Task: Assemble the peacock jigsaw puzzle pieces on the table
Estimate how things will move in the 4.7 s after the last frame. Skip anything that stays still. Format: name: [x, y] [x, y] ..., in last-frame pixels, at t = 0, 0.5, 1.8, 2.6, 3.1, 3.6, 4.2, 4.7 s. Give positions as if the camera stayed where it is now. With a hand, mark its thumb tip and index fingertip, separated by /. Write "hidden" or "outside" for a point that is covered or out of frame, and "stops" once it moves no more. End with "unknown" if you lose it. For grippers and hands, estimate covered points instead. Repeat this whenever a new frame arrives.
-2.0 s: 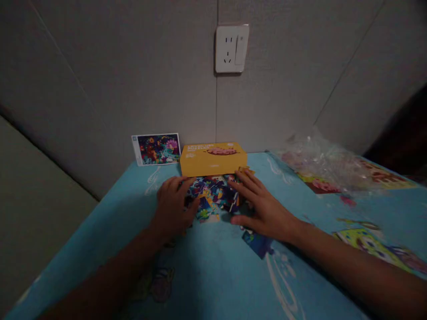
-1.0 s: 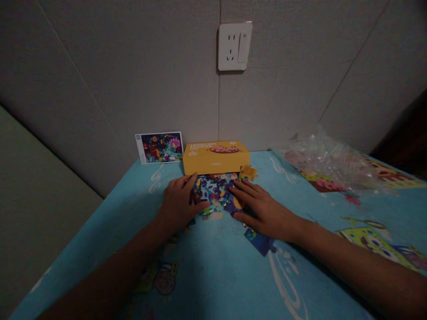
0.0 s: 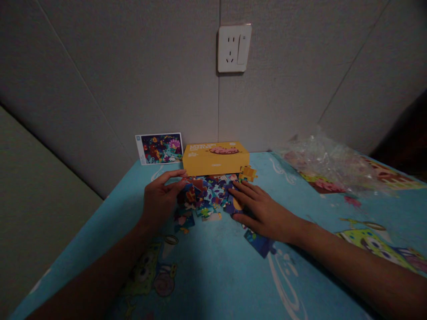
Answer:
left hand: [187, 182]/[186, 174] [200, 190]/[200, 183] [203, 202]/[201, 186] [201, 197]/[198, 182] [196, 191]/[198, 178] [206, 200]/[202, 180] [201, 202]/[206, 182] [200, 193]/[196, 177]
right hand: [233, 217]/[229, 190] [237, 223]/[220, 193] [233, 224]/[222, 200] [237, 211]/[232, 198] stops

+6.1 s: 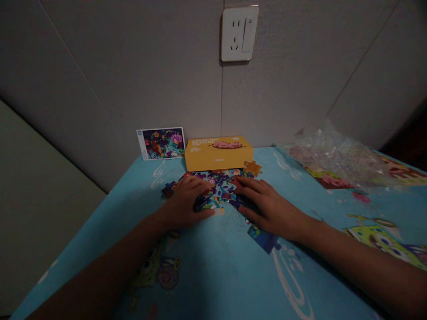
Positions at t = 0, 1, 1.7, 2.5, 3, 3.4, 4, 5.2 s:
dark blue puzzle piece with orange corner: hidden hidden hidden [214, 181] [206, 180] [218, 194] [225, 230] [223, 233]
left hand: [212, 209]/[215, 188] [209, 190]/[212, 180] [220, 206]/[221, 187] [217, 189]/[212, 175] [210, 183]/[204, 171] [225, 212]/[219, 183] [223, 235]/[231, 211] [217, 183]/[214, 177]
right hand: [241, 208]/[234, 191] [245, 200]/[235, 198] [241, 208]/[226, 201] [242, 206]/[236, 201] [243, 202]/[239, 205] [241, 204]/[234, 199] [243, 224]/[232, 191] [238, 249]/[228, 235]

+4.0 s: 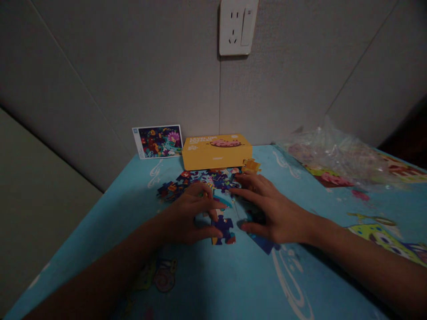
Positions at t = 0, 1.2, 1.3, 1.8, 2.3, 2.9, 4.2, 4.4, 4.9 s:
blue and red puzzle piece: hidden hidden hidden hidden hidden [233, 212] [229, 234] [236, 240] [239, 267]
left hand: [221, 236]/[229, 211] [215, 182]/[212, 176] [218, 178]/[211, 175] [216, 176]/[216, 180] [216, 180]/[214, 173] [212, 208]/[230, 205] [219, 253]/[221, 216] [218, 253]/[222, 219] [216, 252]/[221, 222]
right hand: [241, 224]/[230, 190] [236, 249]/[226, 235] [236, 249]/[229, 235] [254, 241]/[240, 222] [258, 223]/[239, 217] [241, 240]/[231, 210] [232, 247]/[231, 233] [245, 253]/[236, 240] [261, 279]/[252, 273]

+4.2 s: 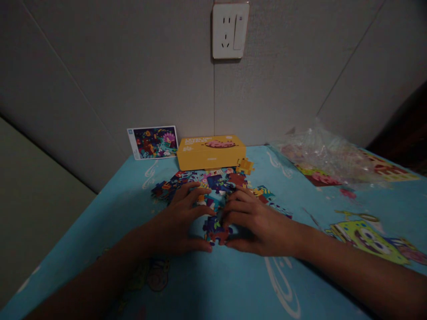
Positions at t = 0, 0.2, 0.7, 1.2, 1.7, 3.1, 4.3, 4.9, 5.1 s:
dark blue puzzle piece with orange corner: [213, 228] [212, 231] [214, 232] [207, 213] [212, 200] [204, 195] hidden hidden hidden
blue and red puzzle piece: [222, 233] [229, 238] [230, 265] [221, 248] [215, 243] [207, 215] stops
left hand: [212, 252]/[214, 216] [211, 252]/[216, 218] [209, 251]/[215, 221] [201, 226]/[205, 202] [208, 211]/[209, 192] [195, 196]/[182, 174] [205, 210]/[201, 187] [184, 207]/[184, 185] [185, 206]/[182, 186]
right hand: [225, 245]/[224, 231] [237, 251]/[229, 238] [251, 276]/[242, 269] [236, 261]/[228, 252] [227, 254]/[220, 240] [235, 196]/[235, 178] [228, 212]/[222, 195] [208, 188]/[210, 172] [208, 190]/[204, 177]

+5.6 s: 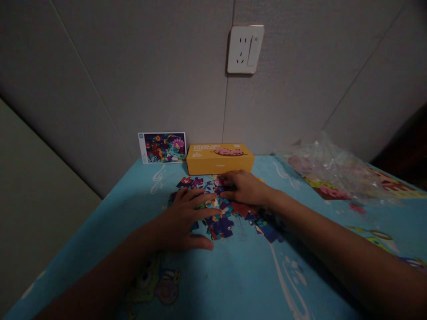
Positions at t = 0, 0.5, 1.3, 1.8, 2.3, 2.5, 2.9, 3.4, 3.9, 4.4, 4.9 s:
pink-purple puzzle piece: hidden [224, 181] [226, 276] [232, 280] [234, 273] [233, 273] [233, 272] [232, 275] [231, 275] [232, 275] [227, 272]
left hand: [211, 248]/[222, 214] [211, 238]/[222, 212] [211, 230]/[220, 208] [223, 281]/[230, 237] [219, 265]/[228, 261] [215, 258]/[226, 259] [212, 232]/[223, 239] [223, 303]/[231, 257] [223, 248]/[225, 229] [180, 184]/[174, 184] [189, 193]/[181, 189]
right hand: [222, 195]/[220, 181] [221, 188]/[219, 176] [236, 271]/[238, 269] [237, 277]/[238, 261] [245, 256]/[242, 261] [245, 262]/[233, 260] [244, 264]/[233, 255] [242, 268]/[254, 266] [244, 302]/[258, 282] [263, 294]/[267, 282] [244, 300]/[261, 275]

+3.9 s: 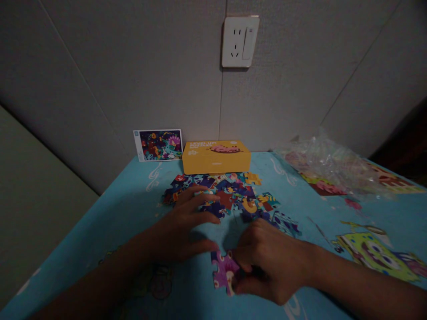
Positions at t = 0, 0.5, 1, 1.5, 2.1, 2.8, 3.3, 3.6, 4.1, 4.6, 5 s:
left hand: [216, 244]/[218, 225] [175, 181]/[170, 181] [184, 190]/[176, 187] [192, 191]/[184, 181] [194, 199]/[194, 195] [183, 181]/[184, 191] [189, 200]/[189, 185] [189, 201]/[190, 188] [191, 200]/[192, 190] [187, 198]/[193, 189] [178, 198]/[193, 189]
right hand: [235, 296]/[250, 277] [255, 288]/[259, 277] [236, 294]/[253, 270] [232, 283]/[258, 268] [231, 258]/[253, 261] [247, 194]/[244, 193] [248, 187]/[237, 181] [247, 187]/[240, 183] [248, 184]/[242, 175] [250, 183]/[243, 177] [255, 184]/[241, 175]

